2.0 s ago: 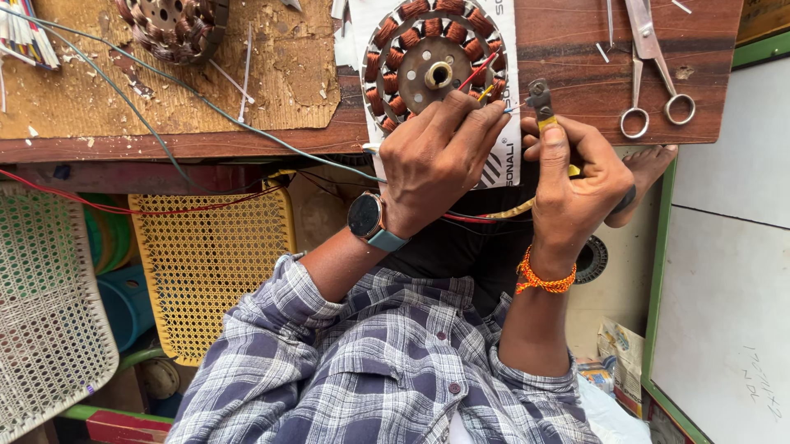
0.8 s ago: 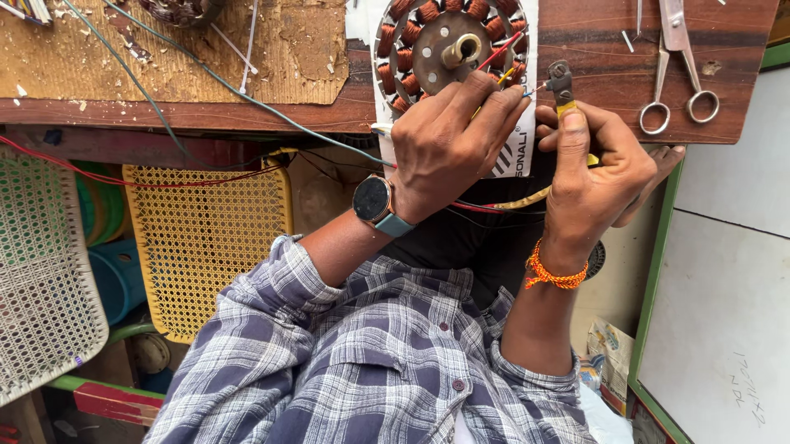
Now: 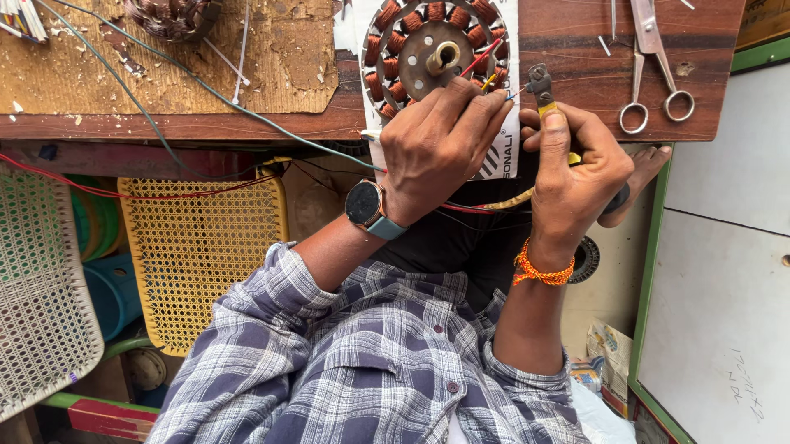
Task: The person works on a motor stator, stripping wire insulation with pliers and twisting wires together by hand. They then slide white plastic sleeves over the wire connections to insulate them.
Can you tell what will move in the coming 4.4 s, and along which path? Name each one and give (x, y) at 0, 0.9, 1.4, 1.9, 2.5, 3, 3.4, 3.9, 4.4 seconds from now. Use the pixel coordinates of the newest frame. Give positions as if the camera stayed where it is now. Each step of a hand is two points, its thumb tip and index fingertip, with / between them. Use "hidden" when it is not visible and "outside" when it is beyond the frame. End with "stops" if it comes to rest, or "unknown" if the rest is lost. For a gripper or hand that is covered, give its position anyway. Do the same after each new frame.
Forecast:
right hand: (552, 111)/(542, 107) (548, 113)/(542, 105) (547, 112)/(541, 107) (545, 113)/(540, 107) (547, 113)/(542, 108) (546, 113)/(542, 108) (545, 113)/(540, 107) (544, 114)/(538, 107) (563, 113)/(558, 101)

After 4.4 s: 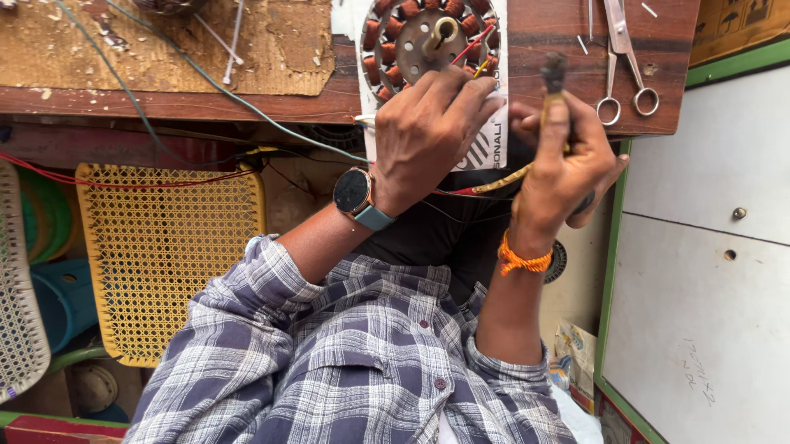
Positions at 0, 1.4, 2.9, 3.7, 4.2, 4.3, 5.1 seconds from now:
red stator lead wire: (465, 52) (460, 82) (460, 82) (460, 82) (460, 82) (460, 82) (469, 92)
yellow stator lead wire: (480, 70) (447, 116) (447, 116) (447, 116) (447, 116) (447, 116) (473, 117)
blue stator lead wire: hidden (440, 154) (440, 154) (440, 154) (440, 154) (440, 154) (475, 110)
thin black wire: hidden hidden hidden (381, 256) (401, 252) (388, 256) (354, 290)
left hand: (503, 98)/(492, 71) (405, 142)/(422, 129) (225, 203)/(223, 194) (332, 203)/(327, 188) (349, 140)/(351, 128) (352, 151)/(358, 141) (366, 167)/(376, 151)
right hand: (556, 103)/(550, 94) (467, 253)/(460, 246) (489, 248)/(484, 245) (507, 265)/(504, 261) (438, 233)/(440, 231) (404, 204)/(405, 193) (390, 150)/(397, 146)

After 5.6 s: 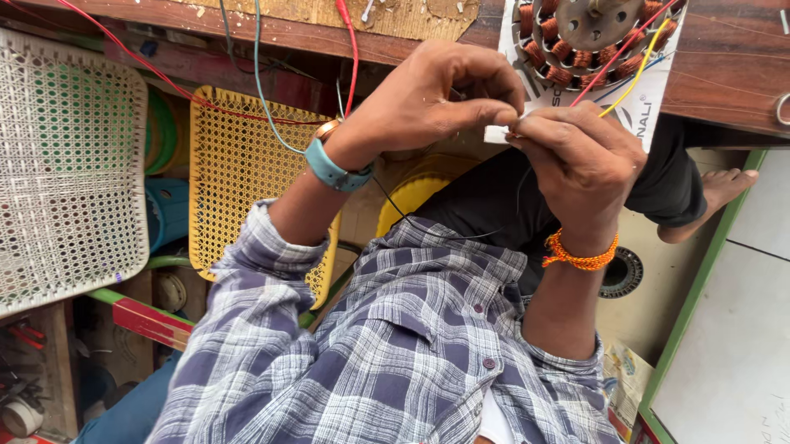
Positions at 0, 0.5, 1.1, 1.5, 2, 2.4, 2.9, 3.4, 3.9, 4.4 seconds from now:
red stator lead wire: (602, 72) (612, 53) (613, 57) (604, 54) (605, 62) (605, 65) (591, 70) (612, 61) (591, 68) (591, 68)
yellow stator lead wire: (630, 86) (628, 77) (632, 80) (623, 78) (630, 79) (629, 83) (614, 81) (647, 86) (595, 86) (595, 86)
blue stator lead wire: (649, 65) (640, 75) (650, 72) (637, 68) (616, 85) (616, 86) (618, 84) (630, 86) (593, 116) (593, 116)
thin black wire: (457, 238) (481, 228) (513, 215) (401, 225) (509, 205) (510, 209) (501, 204) (515, 129) (444, 250) (452, 247)
left hand: (519, 120)/(524, 103) (501, 141)/(508, 112) (495, 107)/(481, 89) (485, 94)/(494, 93) (506, 111)/(507, 104) (510, 130)/(511, 109) (472, 154)/(471, 94) (508, 162)/(508, 147) (404, 113)/(408, 77) (533, 58)/outside
right hand: (510, 130)/(524, 124) (503, 105)/(518, 96) (500, 100)/(514, 90) (501, 102)/(513, 93) (512, 118)/(531, 114) (519, 120)/(534, 112) (505, 121)/(512, 116) (544, 99)/(548, 91) (762, 159)/(732, 128) (780, 39)/(757, 25)

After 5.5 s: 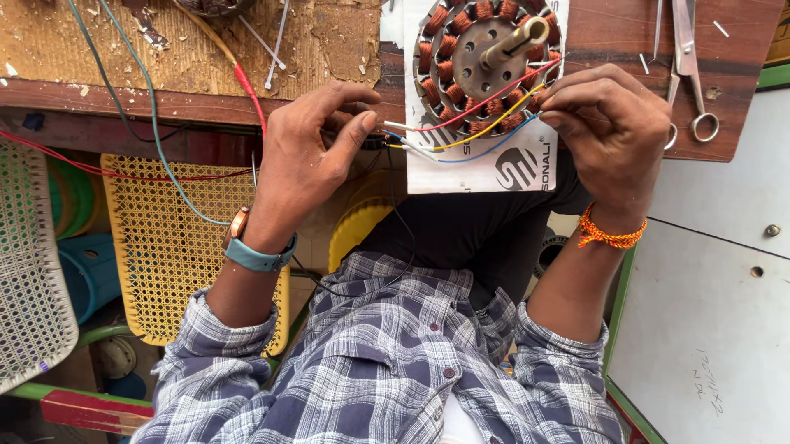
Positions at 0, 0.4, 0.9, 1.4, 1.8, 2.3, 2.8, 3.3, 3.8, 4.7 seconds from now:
yellow stator lead wire: (481, 132) (481, 132) (478, 110) (485, 120) (485, 120) (485, 120) (485, 120) (497, 113) (493, 120) (497, 130)
blue stator lead wire: (484, 153) (485, 151) (485, 151) (485, 151) (485, 151) (512, 132) (519, 123) (520, 124) (513, 128) (515, 132)
thin black wire: (401, 274) (401, 274) (401, 274) (401, 274) (401, 274) (385, 292) (385, 279) (352, 321) stops
white plastic sleeve: (396, 126) (396, 126) (396, 126) (396, 126) (396, 126) (396, 126) (396, 126) (399, 137) (403, 147) (408, 146)
left hand: (371, 117)/(371, 97) (370, 112)/(369, 98) (372, 114)/(373, 100) (377, 137)/(370, 101) (397, 146)/(350, 74) (353, 167)/(315, 113) (395, 160)/(397, 140) (402, 159)/(400, 140) (394, 176)/(369, 135) (409, 200)/(398, 188)
right hand: (534, 105)/(552, 94) (590, 81)/(582, 79) (543, 85)/(561, 78) (583, 176)/(574, 173) (460, 183)/(465, 181) (438, 167)/(440, 169) (436, 169)/(431, 167) (417, 169)/(413, 163) (421, 155)/(425, 148) (416, 188)/(421, 181)

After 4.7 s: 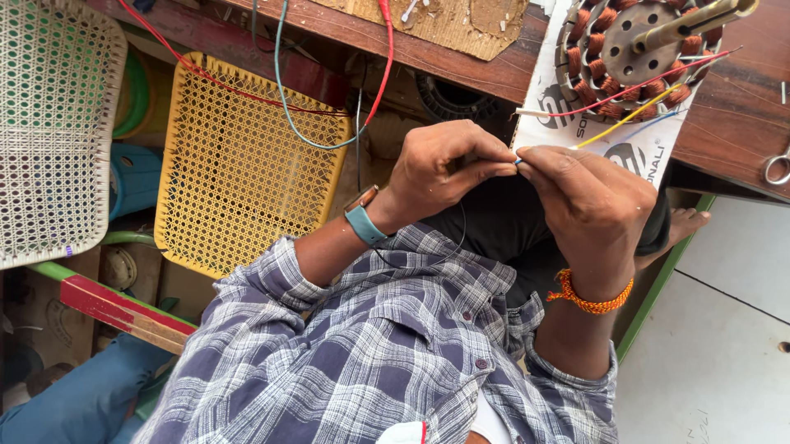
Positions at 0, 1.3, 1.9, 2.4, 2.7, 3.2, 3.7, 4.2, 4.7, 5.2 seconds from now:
red stator lead wire: (617, 95) (655, 89) (646, 91) (648, 90) (664, 89) (673, 90) (666, 88) (686, 86) (697, 85) (709, 84)
yellow stator lead wire: (617, 125) (674, 95) (661, 97) (663, 100) (673, 95) (677, 88) (670, 94) (692, 85) (706, 70) (712, 82)
blue stator lead wire: (642, 128) (675, 116) (667, 119) (668, 123) (674, 122) (681, 117) (675, 132) hidden hidden hidden
left hand: (511, 169)/(505, 153) (505, 124)/(500, 112) (508, 135)/(492, 73) (512, 139)/(507, 102) (521, 162)/(534, 126) (526, 149)/(513, 137) (514, 167)/(523, 137) (532, 135)/(523, 155) (531, 154)/(529, 140) (542, 157)/(546, 129)
right hand: (523, 158)/(535, 151) (535, 113)/(547, 115) (519, 129)/(532, 122) (528, 133)/(537, 133) (539, 134)/(550, 132) (532, 138)/(547, 138) (523, 140)/(537, 138) (536, 129)/(556, 131) (555, 127)/(570, 125) (573, 129)/(583, 118)

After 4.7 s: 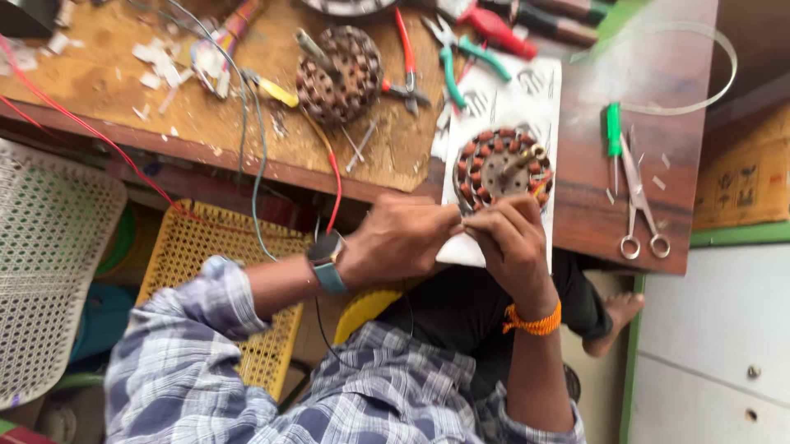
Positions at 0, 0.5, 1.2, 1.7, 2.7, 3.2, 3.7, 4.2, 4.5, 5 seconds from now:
red stator lead wire: (531, 193) (532, 192) (527, 196) (525, 198) (510, 197) (501, 196) (498, 197) (472, 194) (450, 194) (507, 201)
yellow stator lead wire: (539, 185) (542, 192) (493, 220) (516, 202) (507, 186) (478, 204) (487, 206) (507, 205) stops
blue stator lead wire: hidden hidden (481, 228) (515, 220) (491, 218) stops
left hand: (448, 244)/(445, 235) (453, 244)/(450, 226) (455, 209)/(456, 205) (443, 163)/(442, 171) (490, 167)/(491, 167) (467, 168)/(466, 166) (461, 201)/(451, 184) (467, 211)/(482, 181) (471, 204)/(478, 189) (483, 195)/(485, 185)
right hand: (463, 226)/(468, 223) (474, 226)/(475, 218) (495, 225)/(506, 201) (579, 195)/(582, 171) (528, 206)/(524, 197) (516, 221)/(518, 209) (565, 229)/(566, 226) (532, 230)/(535, 221) (495, 211)/(494, 201) (486, 230)/(495, 217)

